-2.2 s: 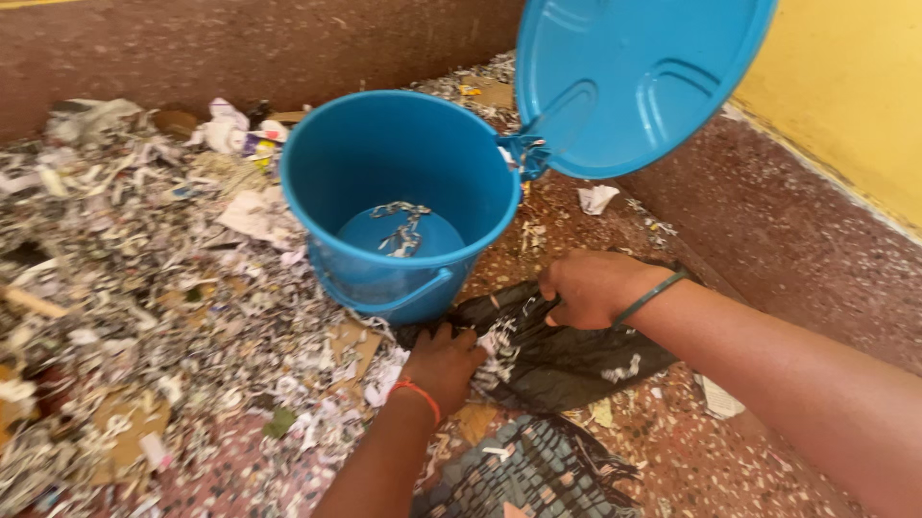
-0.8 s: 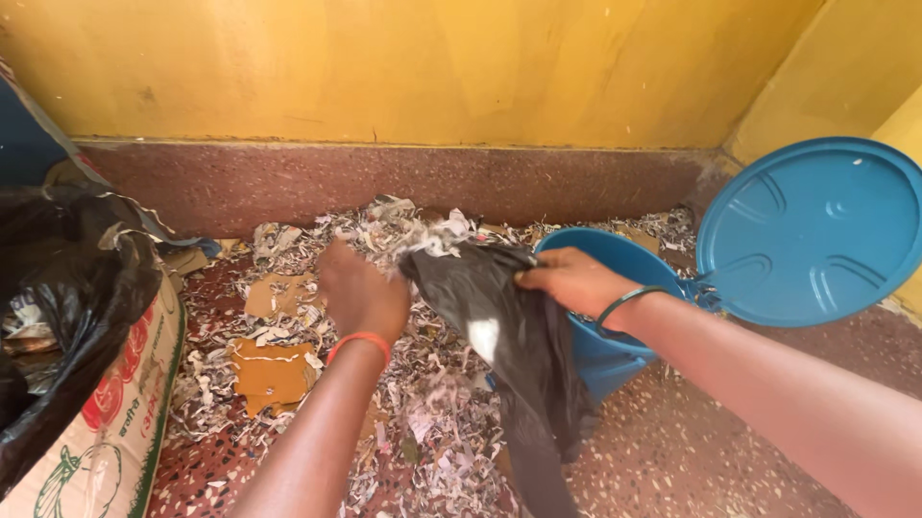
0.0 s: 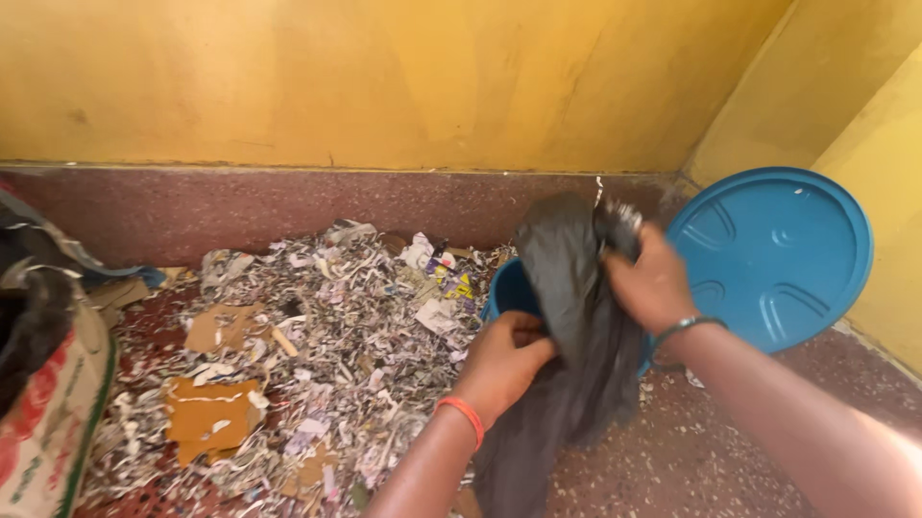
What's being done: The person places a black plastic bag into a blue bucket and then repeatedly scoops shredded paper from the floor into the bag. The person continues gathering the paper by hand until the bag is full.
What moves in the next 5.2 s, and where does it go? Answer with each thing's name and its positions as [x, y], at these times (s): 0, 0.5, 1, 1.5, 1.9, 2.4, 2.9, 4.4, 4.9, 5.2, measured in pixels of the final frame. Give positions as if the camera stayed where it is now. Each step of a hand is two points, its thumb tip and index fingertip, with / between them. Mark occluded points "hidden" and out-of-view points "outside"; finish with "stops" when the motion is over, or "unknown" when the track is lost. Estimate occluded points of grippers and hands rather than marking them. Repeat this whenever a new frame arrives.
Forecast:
black plastic bag: [569, 345] [564, 390] [573, 422] [545, 379] [553, 329] [546, 348] [573, 307] [561, 311] [588, 326] [573, 347]
left hand: [556, 341]/[537, 323] [520, 324]/[523, 324] [538, 357]/[503, 375] [503, 304]/[514, 308] [527, 329]/[510, 316] [494, 301]/[484, 279] [495, 316]/[498, 307] [535, 394]/[478, 323] [526, 343]/[483, 346] [509, 342]/[494, 367]
right hand: [607, 255]/[623, 236] [544, 327]/[548, 278] [539, 345]/[542, 340] [570, 346]/[583, 342] [584, 287]/[587, 285] [589, 290]/[598, 289] [670, 236]/[649, 226] [613, 358]/[622, 371] [665, 414]/[659, 419] [650, 422]/[659, 421]

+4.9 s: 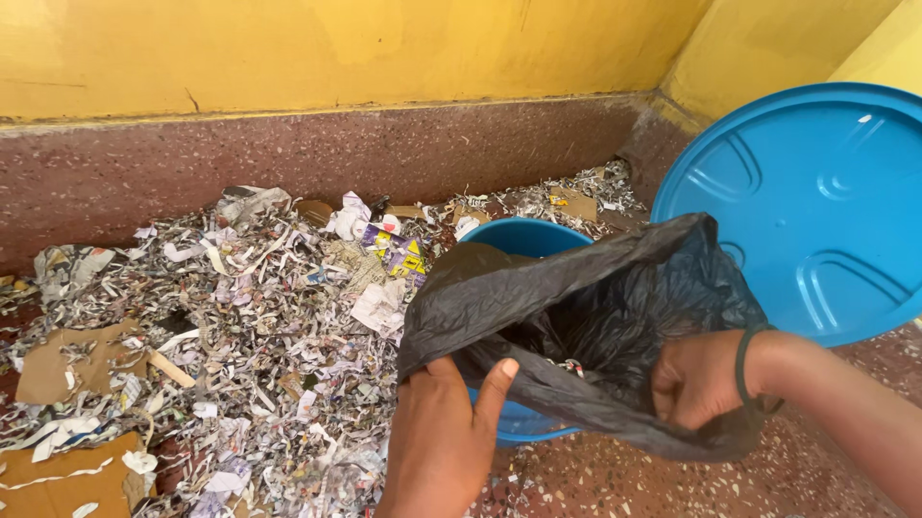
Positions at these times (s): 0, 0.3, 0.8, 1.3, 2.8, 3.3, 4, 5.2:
black plastic bag: [583, 324] [563, 347] [547, 346] [545, 332] [560, 341] [565, 341] [560, 328] [567, 325]
left hand: [508, 365]/[449, 366] [484, 361]/[466, 387] [423, 322]/[419, 333] [487, 279]/[437, 239] [491, 299]/[458, 237] [492, 301]/[455, 241] [454, 280]/[452, 257] [459, 279]/[454, 256]
right hand: [686, 427]/[674, 427] [662, 429]/[669, 421] [654, 272]/[657, 289] [597, 242]/[604, 212] [524, 233]/[524, 211] [554, 198]/[554, 195] [521, 343]/[515, 334] [551, 372]/[547, 381]

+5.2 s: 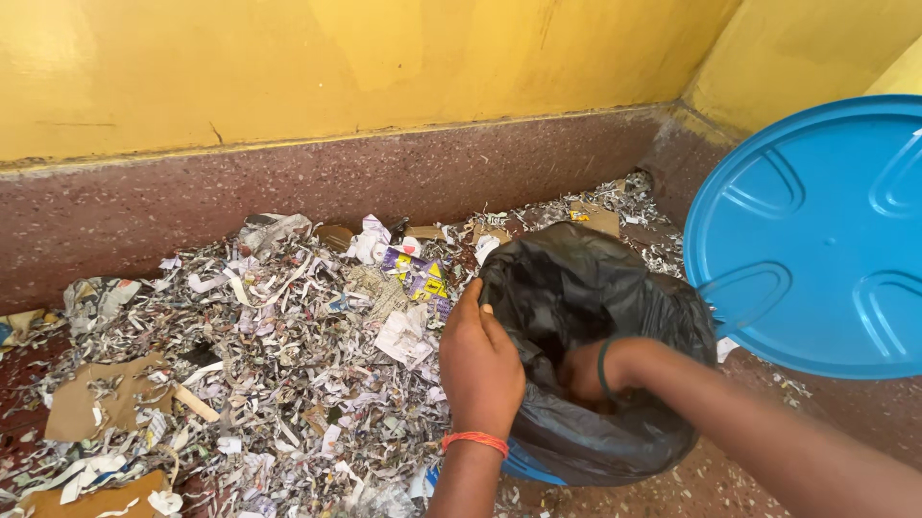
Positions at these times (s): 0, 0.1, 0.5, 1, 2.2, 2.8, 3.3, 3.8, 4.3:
handful of shredded paper: hidden hidden hidden hidden [372, 361] [368, 367] [397, 301] [549, 269] [597, 354]
left hand: [483, 307]/[476, 281] [483, 308]/[475, 283] [486, 305]/[478, 280] [499, 320]/[464, 270] [302, 458]/[349, 358] [332, 404]/[348, 394] [333, 344]/[348, 337] [471, 288]/[497, 278] [537, 335]/[547, 312]
right hand: [578, 396]/[574, 404] [580, 391]/[585, 394] [531, 328]/[529, 324] [475, 261]/[476, 264] [389, 400]/[409, 318] [396, 370]/[373, 348] [435, 306]/[412, 279] [588, 276]/[570, 253] [615, 324]/[604, 291]

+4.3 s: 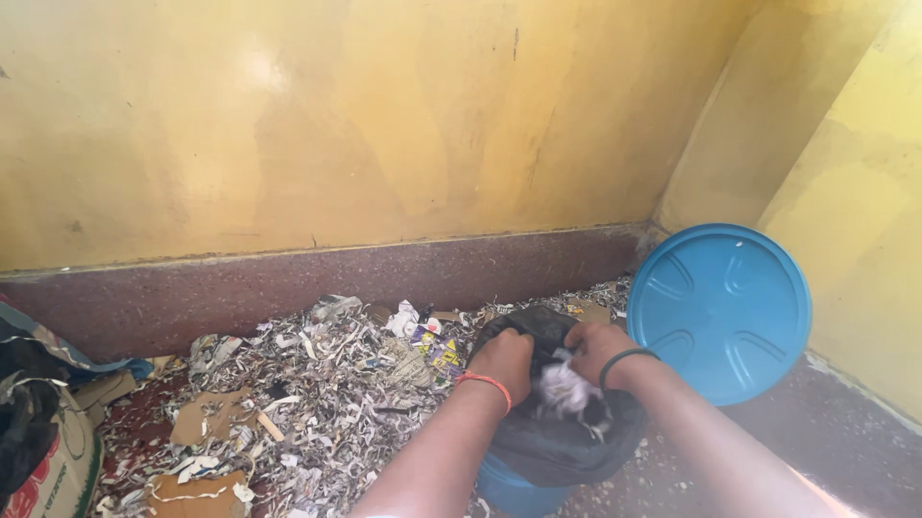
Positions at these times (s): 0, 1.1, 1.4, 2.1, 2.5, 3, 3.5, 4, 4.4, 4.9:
handful of shredded paper: hidden hidden hidden [387, 372] [388, 379] [390, 384] [381, 376] [397, 355] [448, 333] [515, 352]
left hand: [517, 366]/[525, 351] [363, 427]/[380, 365] [345, 449]/[367, 376] [357, 420]/[365, 364] [357, 417]/[372, 390] [357, 411]/[365, 407] [350, 400]/[355, 400] [362, 367]/[369, 365] [418, 334]/[431, 328] [490, 341]/[502, 338]
right hand: [574, 360]/[568, 338] [415, 405]/[401, 372] [416, 423]/[401, 363] [396, 417]/[406, 375] [407, 414]/[410, 375] [425, 394]/[416, 387] [410, 391]/[400, 381] [427, 345]/[415, 335] [475, 316]/[473, 302] [552, 330]/[539, 308]

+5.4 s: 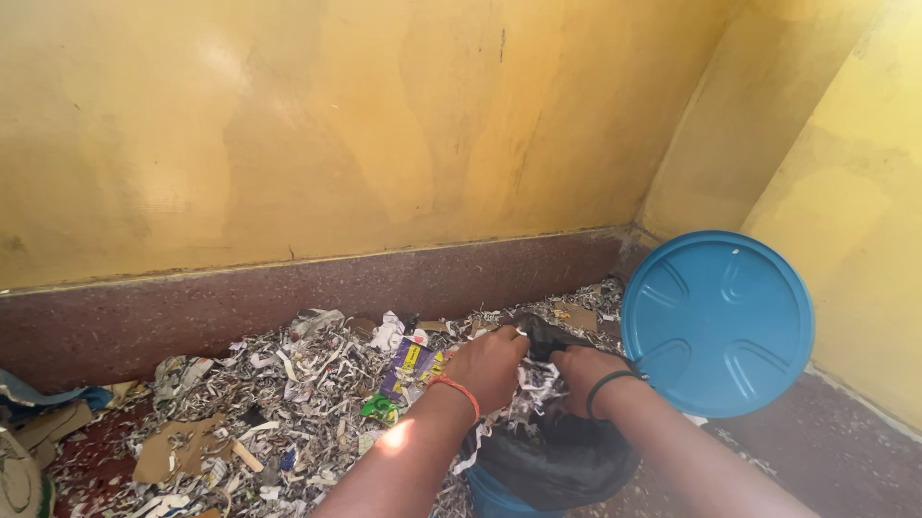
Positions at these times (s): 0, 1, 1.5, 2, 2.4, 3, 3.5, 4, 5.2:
handful of shredded paper: [533, 388] [495, 399] [492, 401] [477, 392] stops
left hand: [506, 368]/[516, 356] [479, 386]/[483, 374] [473, 388]/[480, 378] [472, 391]/[474, 383] [467, 410]/[469, 390] [424, 416]/[437, 390] [396, 437]/[408, 409] [376, 475]/[392, 438] outside/[384, 488]
right hand: [571, 404]/[558, 370] [503, 395]/[504, 363] [512, 411]/[513, 386] [510, 407]/[512, 386] [496, 386]/[494, 374] [467, 385]/[465, 372] [441, 421]/[435, 387] [417, 455]/[408, 420] outside/[393, 449]

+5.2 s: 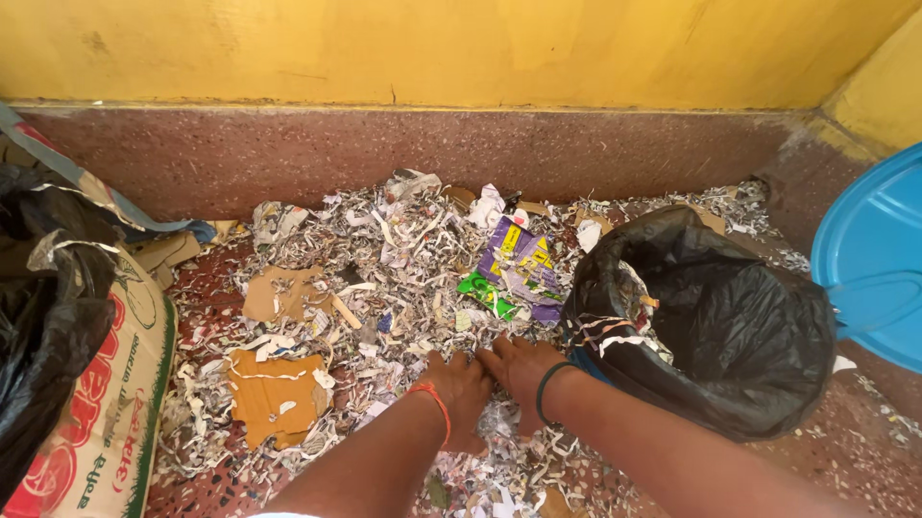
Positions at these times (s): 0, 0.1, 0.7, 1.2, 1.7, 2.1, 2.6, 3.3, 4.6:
handful of shredded paper: [494, 396] [494, 396] [500, 394] [501, 394] [502, 395] [499, 393] [494, 382] [499, 328] [718, 251]
left hand: [480, 454]/[472, 385] [482, 455]/[472, 388] [470, 426]/[486, 382] [464, 421]/[480, 404] [469, 410]/[482, 401] [466, 410]/[480, 404] [457, 394]/[472, 389] [459, 326]/[479, 313] [693, 277]/[695, 231]
right hand: [531, 440]/[484, 349] [532, 432]/[484, 347] [522, 398]/[492, 362] [517, 390]/[499, 376] [517, 391]/[500, 380] [510, 388]/[497, 378] [502, 370]/[491, 360] [520, 314]/[503, 305] [742, 254]/[732, 230]

